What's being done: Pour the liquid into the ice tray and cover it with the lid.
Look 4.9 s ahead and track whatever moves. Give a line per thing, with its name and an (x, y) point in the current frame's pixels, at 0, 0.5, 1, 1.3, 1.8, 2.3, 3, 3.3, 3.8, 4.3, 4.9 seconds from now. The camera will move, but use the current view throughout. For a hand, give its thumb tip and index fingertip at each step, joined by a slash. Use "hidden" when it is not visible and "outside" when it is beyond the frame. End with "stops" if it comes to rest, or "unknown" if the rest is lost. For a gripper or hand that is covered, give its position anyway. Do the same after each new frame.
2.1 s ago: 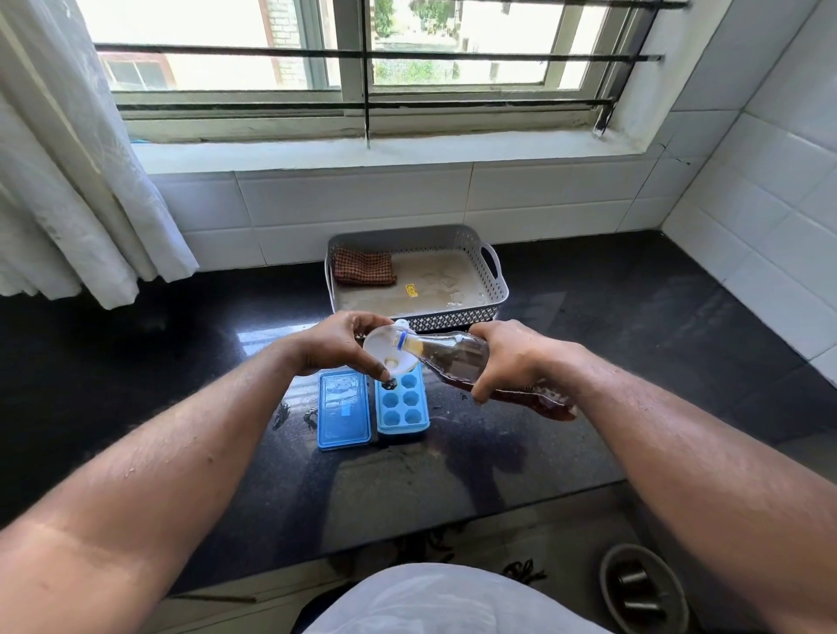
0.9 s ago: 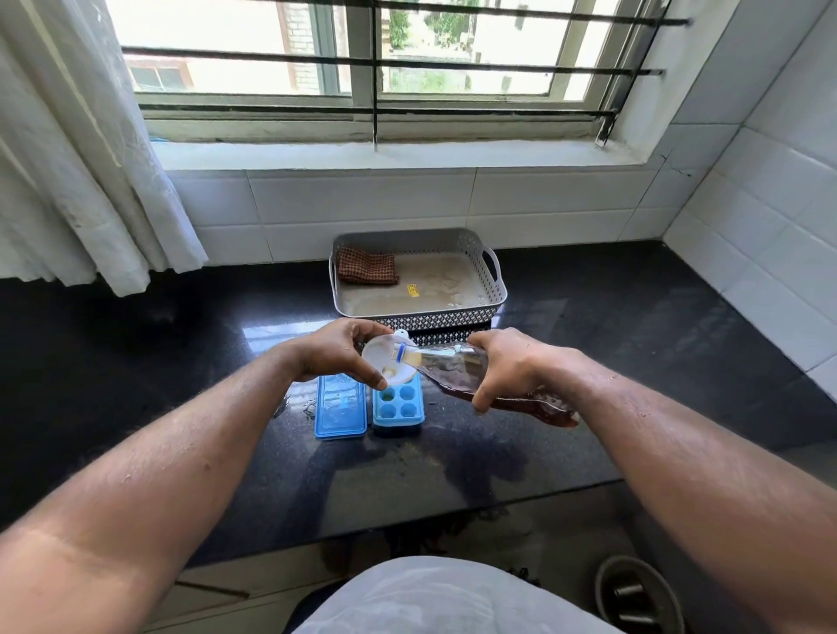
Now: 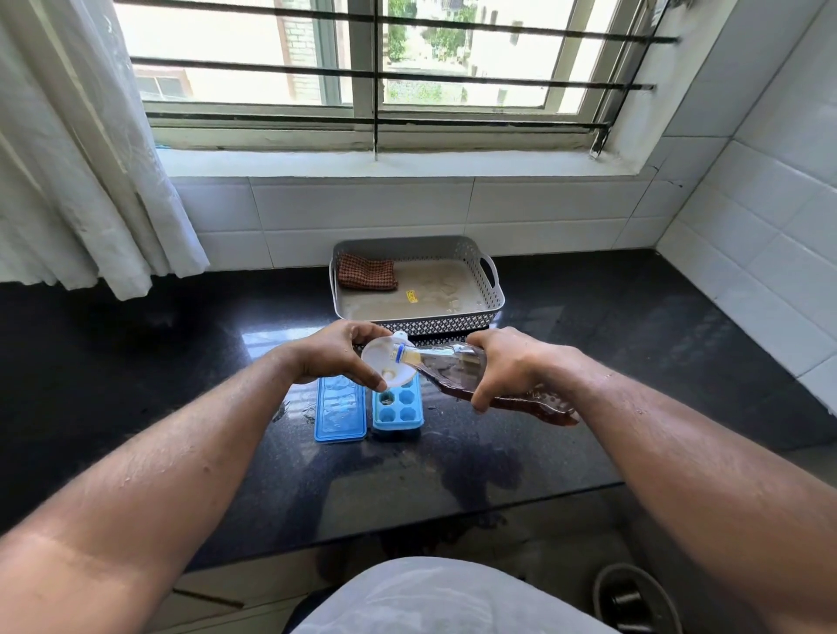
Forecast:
clear plastic bottle of dark drink: (487, 378) (487, 380) (490, 398) (492, 401) (492, 400) (492, 400) (491, 398) (491, 396) (491, 396) (492, 374) (495, 361)
small white funnel: (387, 361) (390, 364) (393, 380) (393, 384) (392, 384) (393, 384) (392, 383) (393, 383) (392, 381) (402, 351) (408, 336)
left hand: (377, 390)/(393, 347) (379, 392)/(394, 348) (382, 412)/(397, 364) (385, 415)/(399, 369) (385, 416)/(399, 368) (385, 414)/(399, 367) (383, 413)/(397, 366) (384, 412)/(397, 364) (382, 410)/(396, 362) (390, 382)/(402, 337) (397, 364)/(412, 320)
right hand: (471, 411)/(468, 364) (473, 412)/(472, 366) (476, 430)/(470, 378) (477, 435)/(472, 382) (479, 433)/(472, 384) (480, 432)/(472, 382) (479, 431)/(470, 378) (478, 430)/(469, 377) (477, 429)/(469, 381) (475, 405)/(476, 360) (481, 394)/(477, 350)

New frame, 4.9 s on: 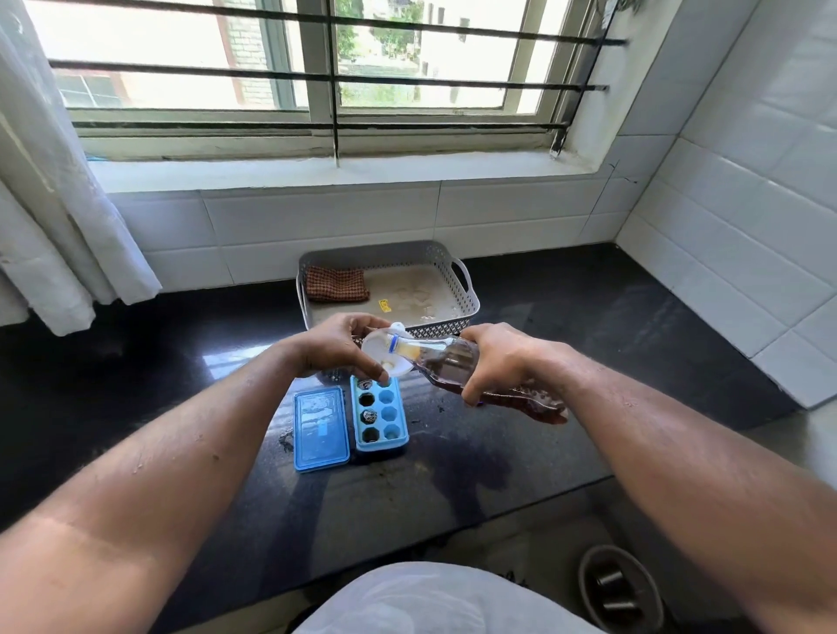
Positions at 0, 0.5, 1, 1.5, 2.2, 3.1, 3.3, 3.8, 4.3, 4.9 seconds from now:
clear plastic bottle of dark drink: (479, 373) (480, 369) (481, 369) (481, 377) (488, 380) (490, 391) (491, 394) (494, 399) stops
small white funnel: (387, 352) (389, 349) (390, 347) (393, 357) (393, 362) (393, 371) (394, 377) stops
left hand: (377, 382)/(389, 334) (380, 378)/(391, 332) (381, 377)/(392, 330) (383, 387)/(393, 340) (385, 392)/(394, 342) (385, 405)/(395, 354) (386, 410)/(395, 357) (388, 413)/(398, 361) stops
right hand: (468, 408)/(460, 362) (468, 403)/(460, 357) (467, 403)/(461, 357) (469, 406)/(466, 364) (475, 413)/(469, 367) (479, 423)/(471, 377) (479, 426)/(469, 374) (483, 432)/(471, 380) stops

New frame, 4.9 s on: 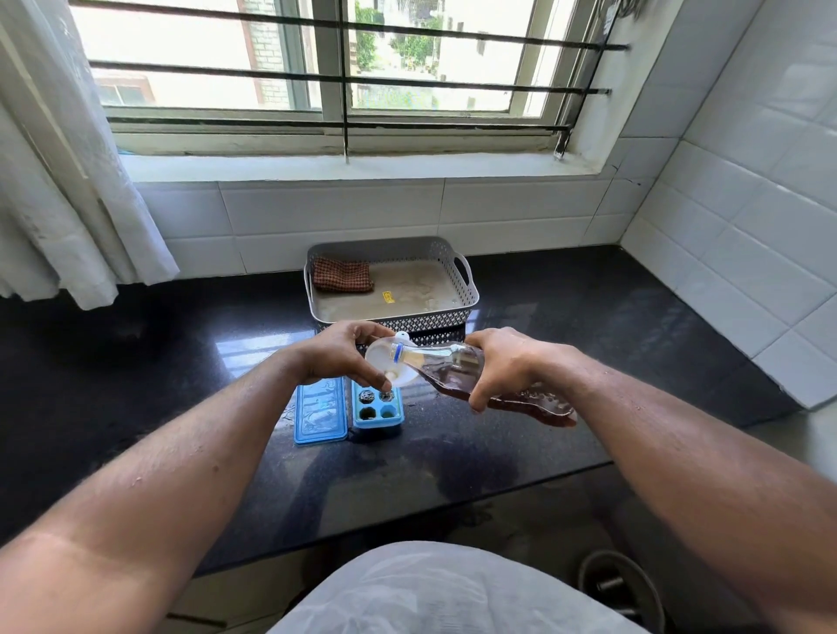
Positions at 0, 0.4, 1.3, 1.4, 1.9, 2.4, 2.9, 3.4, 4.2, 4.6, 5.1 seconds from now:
clear plastic bottle of dark drink: (485, 379) (484, 386) (485, 394) (485, 394) (485, 393) (487, 393) (479, 387) (458, 352) (449, 327) (443, 334) (439, 338)
small white funnel: (391, 361) (391, 371) (392, 380) (392, 381) (392, 380) (393, 380) (394, 374) (392, 370) (388, 362) (384, 365) (363, 292)
left hand: (383, 393)/(392, 343) (381, 399)/(394, 352) (382, 409)/(394, 360) (382, 410)/(394, 361) (382, 408)/(394, 359) (384, 408)/(396, 357) (384, 404)/(394, 365) (381, 409)/(388, 358) (386, 396)/(386, 342) (388, 396)/(384, 346) (364, 313)/(353, 279)
right hand: (472, 411)/(465, 362) (471, 416)/(465, 369) (473, 426)/(463, 373) (472, 426)/(463, 374) (474, 427)/(465, 376) (475, 425)/(465, 372) (462, 416)/(462, 370) (435, 380)/(449, 334) (422, 353)/(446, 312) (418, 353)/(443, 317) (414, 359)/(438, 320)

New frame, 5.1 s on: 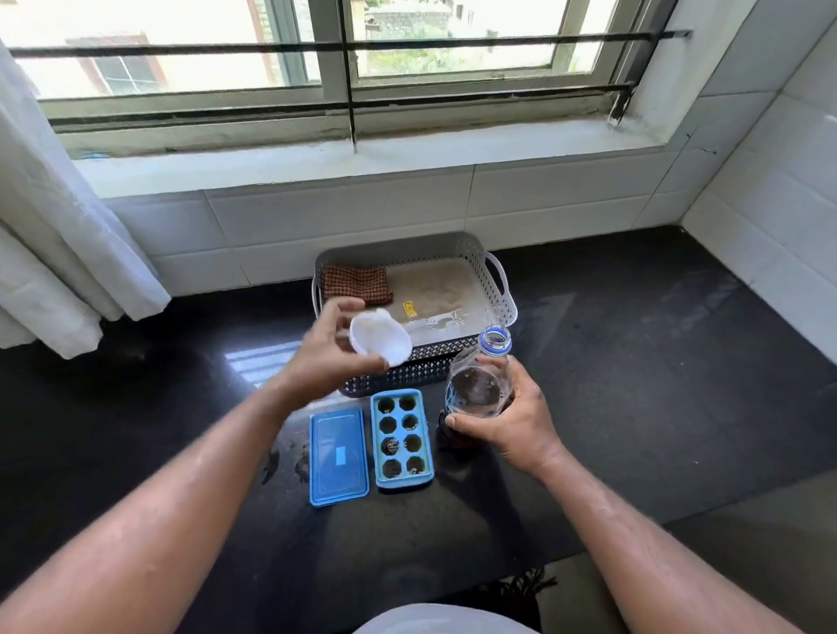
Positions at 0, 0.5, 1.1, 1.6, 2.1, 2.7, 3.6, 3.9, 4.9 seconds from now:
clear plastic bottle of dark drink: (476, 391) (465, 385) (471, 383) (472, 383) (470, 395) (467, 401) (471, 417) (469, 415) (483, 332)
small white funnel: (381, 339) (365, 344) (363, 337) stops
blue bottle cap: hidden hidden (509, 419) (492, 319) (490, 320) (487, 336) (495, 350) (489, 346) (498, 267)
left hand: (384, 367)/(368, 315) (367, 348)/(362, 331) (504, 386)/(489, 336) (501, 366)/(507, 334) (534, 380)/(506, 361) (508, 402)/(514, 380) (489, 409)/(500, 395) (498, 392)/(497, 384) (380, 434)/(330, 414)
right hand: (446, 420)/(474, 365) (445, 416)/(475, 351) (504, 427)/(499, 411) (487, 335)/(501, 321) (473, 327)/(513, 334) (472, 346)/(496, 338) (468, 352)/(513, 354) (457, 347)/(512, 351) (467, 275)/(497, 271)

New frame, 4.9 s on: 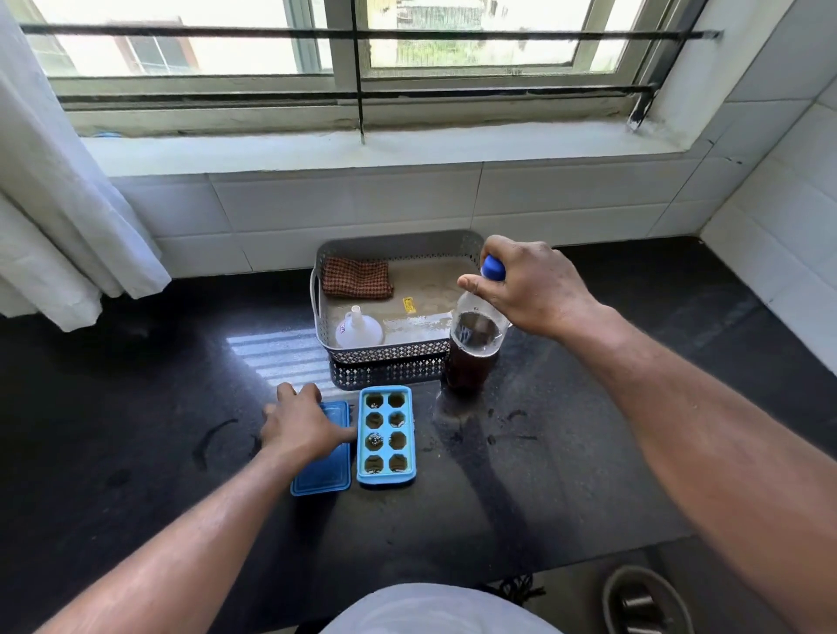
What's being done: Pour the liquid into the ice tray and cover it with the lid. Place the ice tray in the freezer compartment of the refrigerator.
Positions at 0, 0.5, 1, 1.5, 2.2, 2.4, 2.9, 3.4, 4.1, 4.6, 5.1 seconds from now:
blue ice tray: (386, 434) (386, 434) (386, 434) (386, 434) (386, 434) (386, 434) (386, 434) (384, 435) (381, 436) (455, 515) outside
blue ice tray lid: (323, 452) (315, 445) (376, 394) (380, 431) (382, 428) (383, 430) (381, 431) (382, 431) (381, 433) (456, 516) outside
left hand: (365, 429)/(319, 405) (356, 422)/(316, 392) (366, 370)/(389, 349) (369, 399)/(363, 394) (377, 393)/(365, 389) (377, 400)/(364, 390) (375, 398)/(363, 389) (376, 396)/(365, 389) (382, 434)/(370, 421) (449, 516)/(448, 477) outside
right hand: (460, 274)/(491, 272) (455, 291)/(495, 285) (396, 383)/(401, 385) (396, 418)/(406, 414) (418, 438)/(402, 417) (416, 444)/(410, 420) (414, 446)/(409, 421) (416, 443)/(408, 424) (413, 450)/(401, 441) (488, 543)/(480, 525) outside

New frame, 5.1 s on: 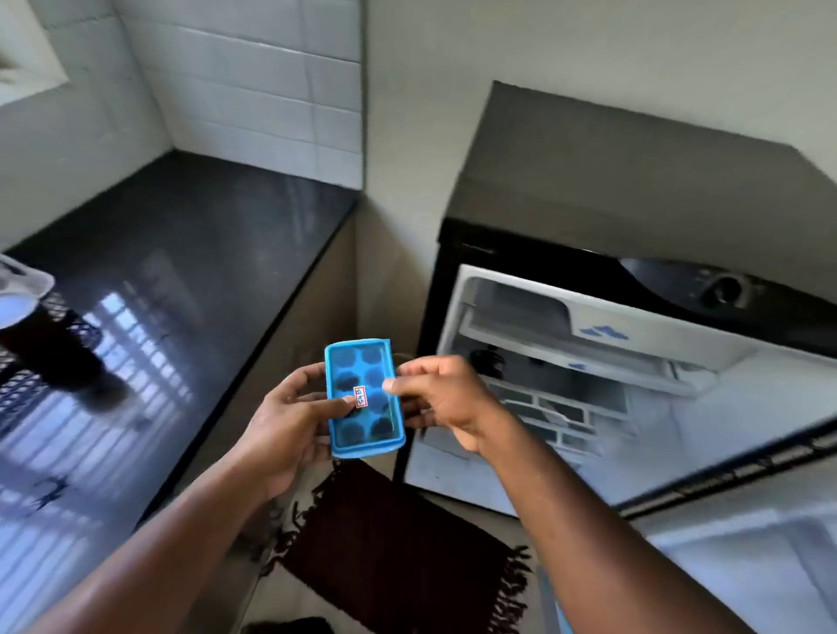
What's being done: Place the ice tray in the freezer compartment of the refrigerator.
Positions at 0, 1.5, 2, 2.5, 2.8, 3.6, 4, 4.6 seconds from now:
blue ice tray: (364, 399) (563, 339) hidden hidden hidden hidden hidden hidden
blue ice tray lid: (364, 396) (564, 335) hidden hidden hidden hidden hidden hidden
white freezer compartment door: (575, 318) (652, 414) (621, 385) (576, 346) (592, 349) (589, 322) (630, 336) (630, 336)
left hand: (358, 403)/(349, 371) (554, 336)/(558, 331) unknown
right hand: (384, 393)/(389, 384) (662, 386)/(630, 406) (631, 369)/(612, 384) (592, 319)/(577, 340) (609, 323)/(592, 350) (592, 341)/(586, 343) (742, 364)/(740, 378) outside

